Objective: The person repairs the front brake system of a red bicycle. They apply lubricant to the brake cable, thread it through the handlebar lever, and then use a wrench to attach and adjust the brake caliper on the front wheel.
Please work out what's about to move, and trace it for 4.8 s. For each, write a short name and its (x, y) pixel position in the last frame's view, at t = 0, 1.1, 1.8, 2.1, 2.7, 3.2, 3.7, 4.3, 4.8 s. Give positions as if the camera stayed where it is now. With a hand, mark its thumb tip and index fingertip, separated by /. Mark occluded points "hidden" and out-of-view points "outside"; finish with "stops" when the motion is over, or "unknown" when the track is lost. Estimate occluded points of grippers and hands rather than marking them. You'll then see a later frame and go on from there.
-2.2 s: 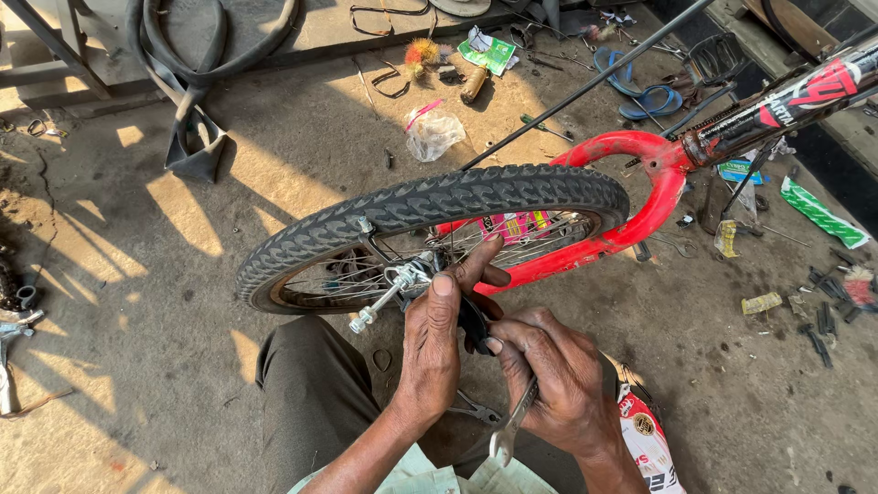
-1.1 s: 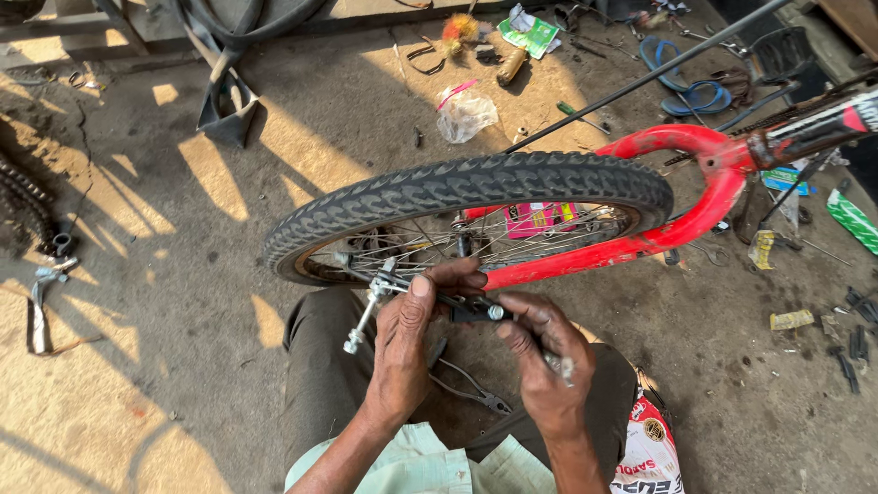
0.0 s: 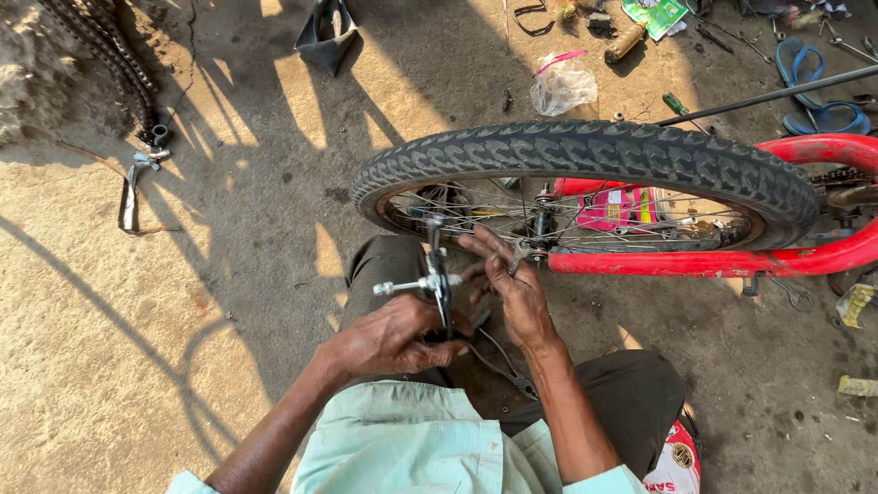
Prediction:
black brake caliper: (439, 281) (613, 327) (617, 316) (612, 331) (624, 344) (539, 331) (488, 323) (430, 308) (434, 310)
small silver wrench: (516, 261) (693, 363) (692, 378) (684, 367) (680, 364) (608, 339) (520, 335) (476, 319) (445, 293)
left hand: (466, 358)/(469, 336) (486, 280)/(499, 258) (504, 301)/(529, 287) (517, 286)/(544, 292) (569, 327)/(585, 325) (536, 327)/(540, 322) (488, 314)/(495, 304) (414, 258)/(426, 283) (413, 259)/(429, 289)
right hand: (496, 259)/(478, 230) (711, 347)/(654, 328) (704, 358)/(667, 338) (700, 353)/(647, 344) (687, 346)/(649, 350) (599, 354)/(602, 340) (504, 332)/(513, 320) (479, 328)/(477, 310) (451, 292)/(443, 282)

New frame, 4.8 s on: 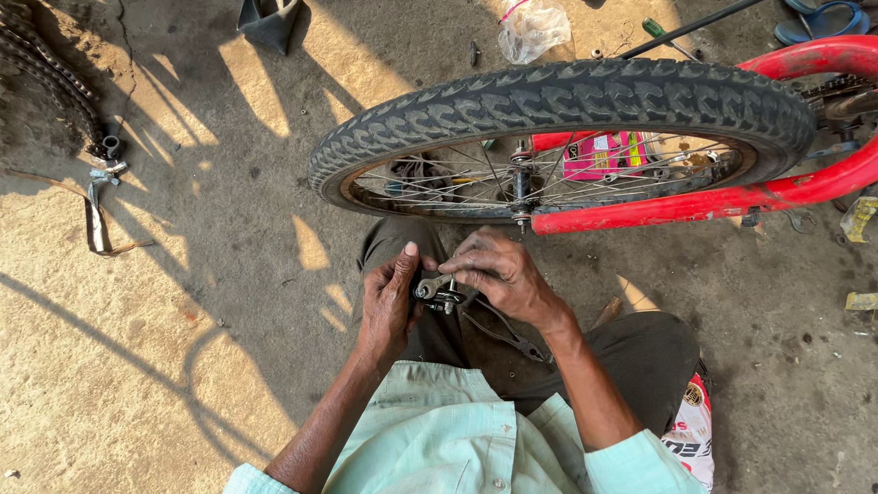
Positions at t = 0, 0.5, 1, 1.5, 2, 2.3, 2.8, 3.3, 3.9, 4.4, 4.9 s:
black brake caliper: (439, 298) (440, 304) (449, 305) (458, 348) (438, 316) (429, 286) (421, 271) (456, 284) (444, 319) (457, 325) (459, 342)
small silver wrench: (447, 280) (442, 279) (410, 316) (440, 296) (505, 221) (490, 280) (454, 265) (492, 242) (488, 306) (477, 326) (483, 334)
left hand: (409, 247)/(431, 275) (413, 247)/(429, 277) (427, 253)/(436, 277) (436, 293)/(451, 320) (410, 263)/(424, 286) (376, 250)/(395, 268) (319, 267)/(335, 269) (414, 300)/(436, 266) (419, 253)/(452, 287) (436, 268)/(461, 298) (452, 275)/(469, 315)
right hand: (454, 278)/(445, 268) (456, 275)/(448, 263) (398, 372)/(381, 356) (422, 245)/(427, 245) (535, 214)/(539, 198) (494, 299)/(490, 265) (448, 283)/(441, 255) (498, 254)/(478, 240) (498, 312)/(495, 298) (481, 335)/(477, 331) (491, 346)/(483, 338)

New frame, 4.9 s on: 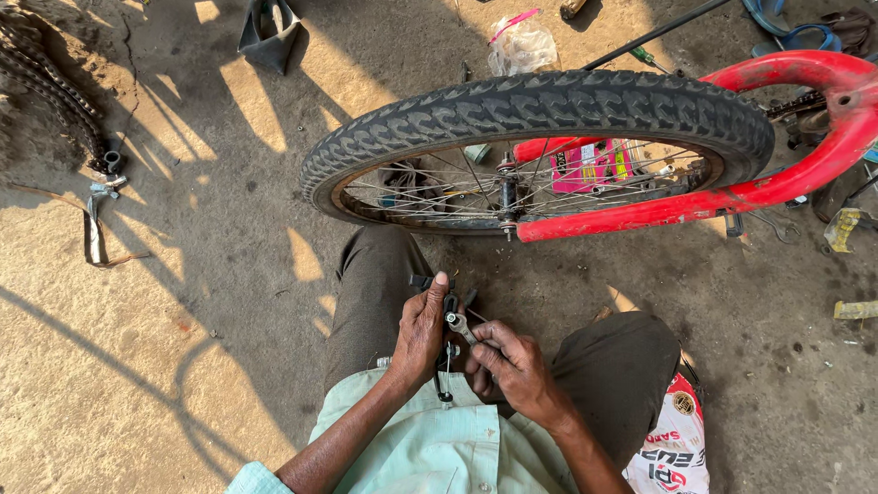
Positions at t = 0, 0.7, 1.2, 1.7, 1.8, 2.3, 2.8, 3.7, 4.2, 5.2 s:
black brake caliper: (446, 343) (482, 348) (468, 353) (484, 314) (479, 311) (444, 331) (437, 357) (416, 332) (428, 335) (420, 323)
small silver wrench: (469, 336) (516, 335) (522, 362) (515, 350) (510, 341) (493, 319) (446, 316) (441, 306) (454, 324) (490, 308)
left hand: (437, 278)/(455, 317) (487, 281)/(496, 323) (507, 342)/(471, 372) (464, 259)/(493, 291) (457, 254)/(486, 283) (432, 283)/(455, 291) (434, 302)/(444, 306) (418, 325)/(418, 301) (419, 326)/(426, 295) (411, 318)/(410, 300)
right hand: (477, 347)/(469, 340) (524, 342)/(518, 335) (572, 397)/(554, 383) (493, 363)/(502, 328) (490, 354)/(502, 317) (481, 329)/(474, 313) (449, 325)/(449, 308) (436, 317)/(437, 303) (457, 329)/(448, 321) (461, 316)/(466, 292)

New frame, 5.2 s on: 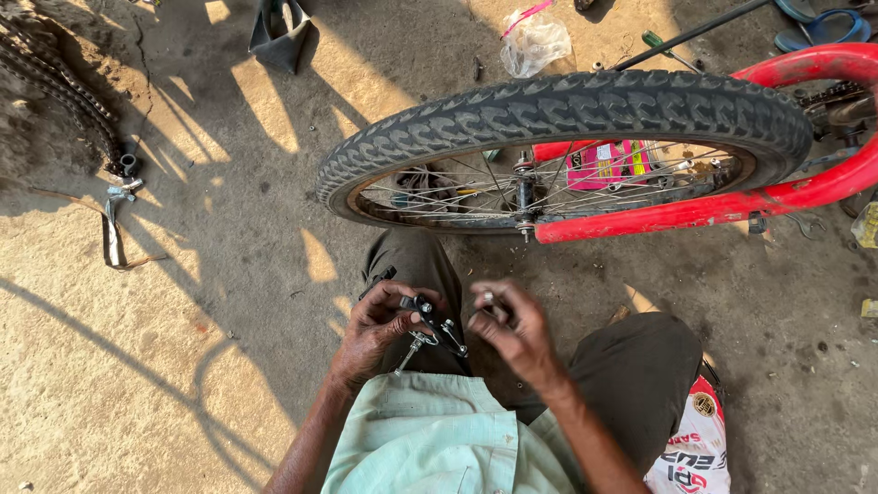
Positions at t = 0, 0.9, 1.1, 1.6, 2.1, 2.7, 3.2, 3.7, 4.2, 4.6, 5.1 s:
black brake caliper: (425, 321) (411, 319) (410, 317) (407, 302) (409, 312) (414, 305) (431, 274) (418, 291) (407, 309) (414, 312) (406, 299)
small silver wrench: (495, 307) (444, 320) (445, 315) (448, 291) (445, 300) (473, 276) (491, 261) (539, 258) (462, 279) (440, 292) (415, 295)
left hand: (416, 316)/(415, 298) (387, 304)/(407, 293) (389, 308)/(397, 276) (354, 291)/(373, 299) (379, 305)/(405, 301) (398, 278)/(409, 290) (417, 261)/(426, 267) (399, 242)/(413, 269) (410, 252)/(403, 299) (408, 249)/(406, 297) (400, 242)/(407, 280)
right hand: (465, 316)/(471, 291) (461, 311)/(434, 303) (463, 305)/(437, 298) (461, 289)/(442, 282) (459, 292)/(435, 289) (458, 277)/(455, 265) (495, 272)/(487, 249) (542, 267)/(538, 249) (478, 274)/(470, 264) (431, 301)/(434, 283) (426, 293)/(426, 280)

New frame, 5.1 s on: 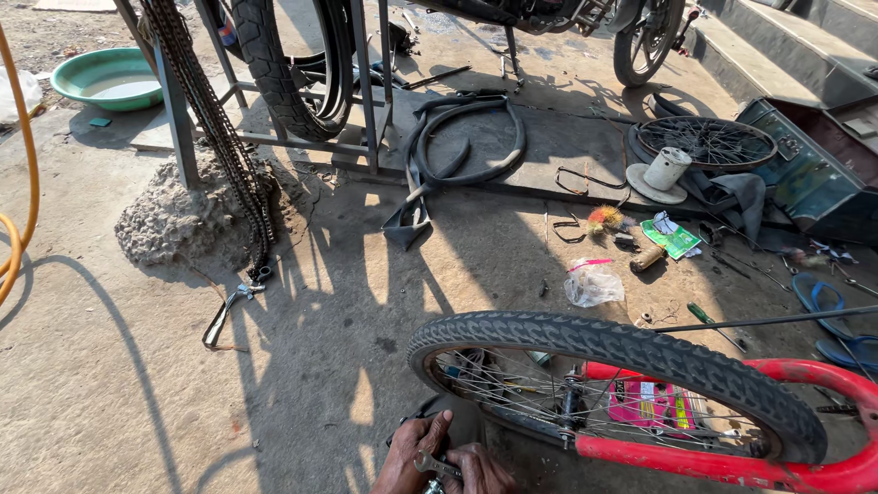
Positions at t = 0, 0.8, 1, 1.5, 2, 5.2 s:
small silver wrench: (442, 468) (462, 450) (467, 438) (447, 443) (467, 459) hidden
right hand: (451, 470)/(456, 456) (480, 454)/(475, 441) (499, 438)/(481, 427) (463, 436)/(456, 427) (479, 461)/(474, 452) unknown

